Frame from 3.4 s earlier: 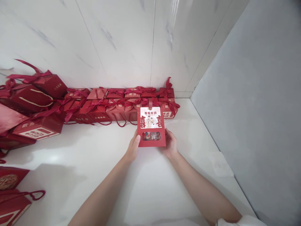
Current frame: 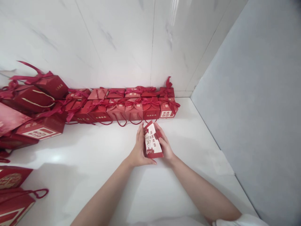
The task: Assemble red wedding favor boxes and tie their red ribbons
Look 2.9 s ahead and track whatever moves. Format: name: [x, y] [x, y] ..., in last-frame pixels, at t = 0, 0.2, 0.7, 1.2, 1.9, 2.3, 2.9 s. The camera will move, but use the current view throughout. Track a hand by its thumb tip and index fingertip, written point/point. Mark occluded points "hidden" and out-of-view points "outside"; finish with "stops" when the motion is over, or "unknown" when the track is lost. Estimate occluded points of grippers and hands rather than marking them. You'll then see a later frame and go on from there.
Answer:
right hand: [157, 136]/[155, 124] [161, 140]/[156, 125] [158, 152]/[155, 130] [157, 151]/[157, 130] [153, 154]/[155, 131] [161, 151]/[155, 131] [157, 148]/[155, 129]

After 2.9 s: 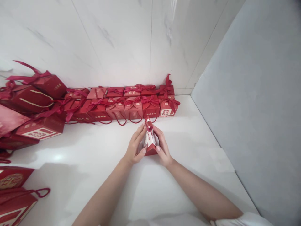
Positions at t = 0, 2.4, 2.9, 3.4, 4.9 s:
red favor box with window and couple illustration: [150, 139] hidden [151, 133] [154, 131] [145, 123]

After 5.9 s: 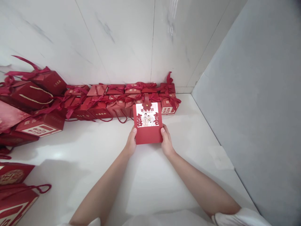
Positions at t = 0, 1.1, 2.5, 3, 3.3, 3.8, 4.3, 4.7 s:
red favor box with window and couple illustration: [148, 123] [145, 125] [152, 125] [144, 123] [141, 126] [144, 128] [144, 131] [145, 128]
left hand: [135, 127]/[142, 124] [139, 129]/[135, 121] [153, 151]/[147, 134] unknown
right hand: [162, 128]/[157, 124] [160, 132]/[158, 126] [162, 145]/[169, 126] [148, 147]/[157, 140] [142, 154]/[152, 140] [153, 149]/[160, 127] [155, 143]/[156, 138] [155, 137]/[154, 128]

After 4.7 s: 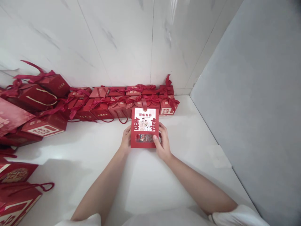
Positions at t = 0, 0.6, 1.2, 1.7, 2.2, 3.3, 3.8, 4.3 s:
red favor box with window and couple illustration: [145, 128] [146, 129] [147, 131] [147, 129] [147, 130] [146, 129] [158, 146] [154, 155]
left hand: [137, 127]/[139, 124] [139, 131]/[137, 123] [147, 133]/[142, 125] [145, 131]/[140, 123] [136, 127]/[136, 123] [149, 134]/[142, 122] [143, 160]/[148, 152] [135, 188]/[138, 176]
right hand: [155, 136]/[154, 127] [154, 136]/[163, 122] [155, 117]/[150, 119] [164, 122]/[158, 118] [163, 123]/[159, 121] [147, 123]/[141, 112] [174, 145]/[163, 126] [159, 142]/[162, 140]

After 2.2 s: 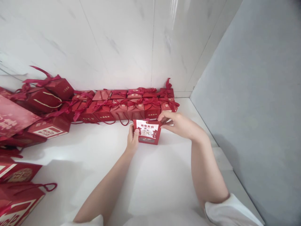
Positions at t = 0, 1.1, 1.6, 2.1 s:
red favor box with window and couple illustration: [148, 132] [147, 130] [158, 147] [155, 156]
left hand: [137, 129]/[138, 125] [150, 135]/[143, 124] [144, 161]/[149, 153] [136, 188]/[139, 176]
right hand: [164, 125]/[159, 123] [148, 124]/[142, 114] [174, 147]/[163, 128] [160, 144]/[162, 142]

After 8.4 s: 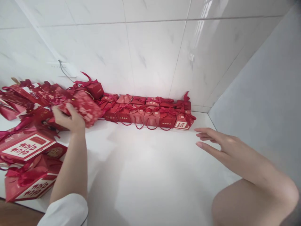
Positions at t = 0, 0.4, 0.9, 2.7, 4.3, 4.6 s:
pink-red floral favor box: hidden [150, 150] [156, 138] [156, 138] [156, 137] [157, 135]
red ribboned box with rope handle: [31, 181] [31, 181] [31, 181] [98, 138] [99, 122] [99, 122]
right hand: [199, 143]/[195, 131] [179, 146]/[174, 135] [162, 130]/[161, 130] [164, 138]/[162, 135] [164, 138]/[163, 134] [165, 137]/[165, 133]

